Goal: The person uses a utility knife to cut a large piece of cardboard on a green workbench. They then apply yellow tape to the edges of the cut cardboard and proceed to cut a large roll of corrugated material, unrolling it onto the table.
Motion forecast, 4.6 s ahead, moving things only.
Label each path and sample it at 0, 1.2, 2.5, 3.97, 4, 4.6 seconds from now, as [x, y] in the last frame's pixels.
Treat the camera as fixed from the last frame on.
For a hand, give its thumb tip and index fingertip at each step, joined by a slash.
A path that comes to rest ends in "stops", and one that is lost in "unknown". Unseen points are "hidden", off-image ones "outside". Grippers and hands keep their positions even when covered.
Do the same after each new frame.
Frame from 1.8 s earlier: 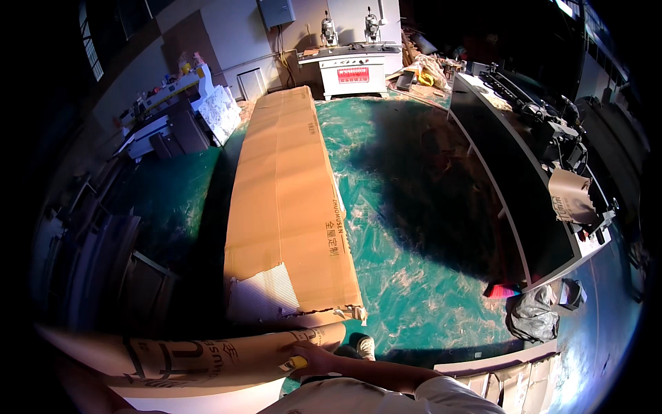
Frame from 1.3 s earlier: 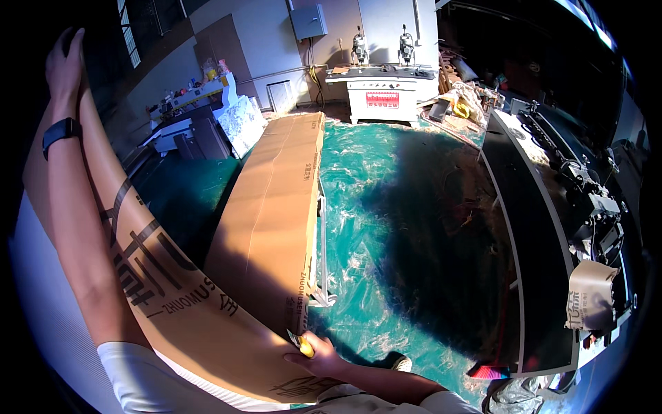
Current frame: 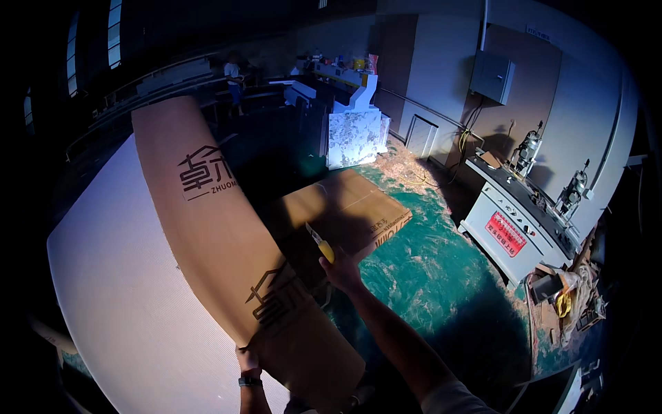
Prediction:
yellow utility knife: [324, 247] hidden [401, 163] [279, 148] [274, 152] [224, 170]
large corrugated cardboard sheet: [171, 264] [340, 202] [320, 204] [271, 209] [273, 212] [132, 177]
left hand: [256, 341]/[248, 331] [374, 185]/[369, 187] [346, 183]/[344, 185] [320, 186]/[321, 185] [313, 187]/[314, 185] [286, 209]/[285, 210]
right hand: [321, 258]/[331, 252] [486, 301]/[488, 303] [406, 163]/[407, 163] [282, 149]/[280, 149] [276, 149]/[274, 149] [226, 160]/[223, 161]

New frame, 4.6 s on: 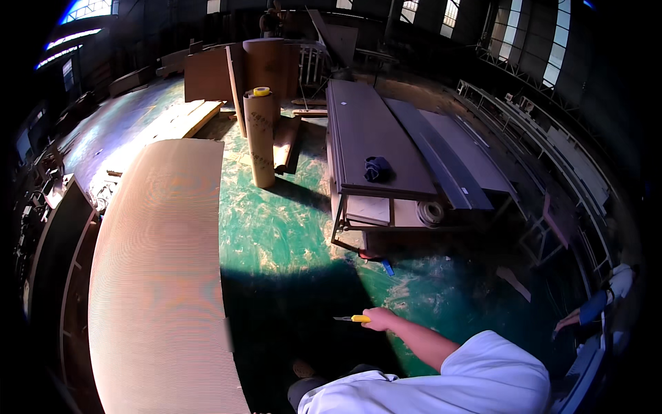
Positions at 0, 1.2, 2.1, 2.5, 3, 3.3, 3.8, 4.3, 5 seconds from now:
yellow utility knife: [358, 319] [445, 192] [422, 164] stops
dark blue cloth: [378, 169] [392, 145] [377, 146] [375, 160] [423, 181] [362, 163] [391, 159] [360, 132] [397, 147]
left hand: [232, 398]/[240, 397] [379, 170]/[373, 170] [334, 191]/[323, 186] [327, 188]/[316, 187] [291, 309]/[284, 320] [286, 283]/[280, 288] [265, 250]/[260, 254] [259, 184]/[260, 185] [334, 123]/[341, 120]
right hand: [362, 325]/[367, 318] [442, 190]/[441, 195] [357, 162]/[354, 154] [361, 178]/[354, 175] [416, 196]/[420, 194] [348, 191]/[349, 185] [391, 169]/[399, 165] [360, 147]/[370, 148] [403, 151]/[413, 156]

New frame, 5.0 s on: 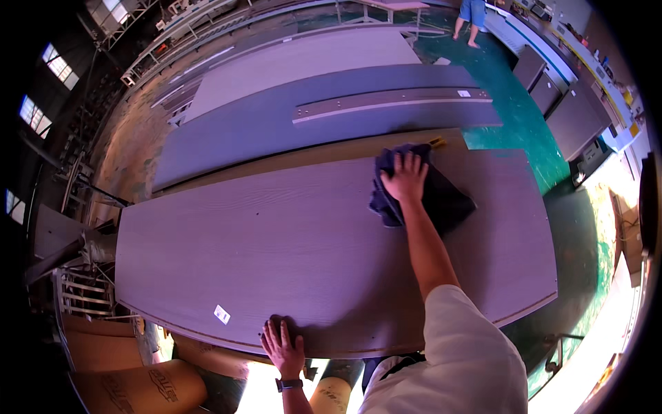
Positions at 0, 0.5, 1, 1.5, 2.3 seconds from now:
dark blue cloth: [416, 189] [293, 270] [237, 307] [299, 215] [149, 256]
left hand: [298, 337]/[281, 321] [215, 322]/[203, 306] [199, 286]/[196, 275] [159, 301]/[152, 293] [141, 286]/[135, 278]
right hand: [384, 173]/[400, 154] [297, 276]/[295, 254] [206, 308]/[208, 288] [282, 200]/[294, 185] [150, 275]/[143, 270]

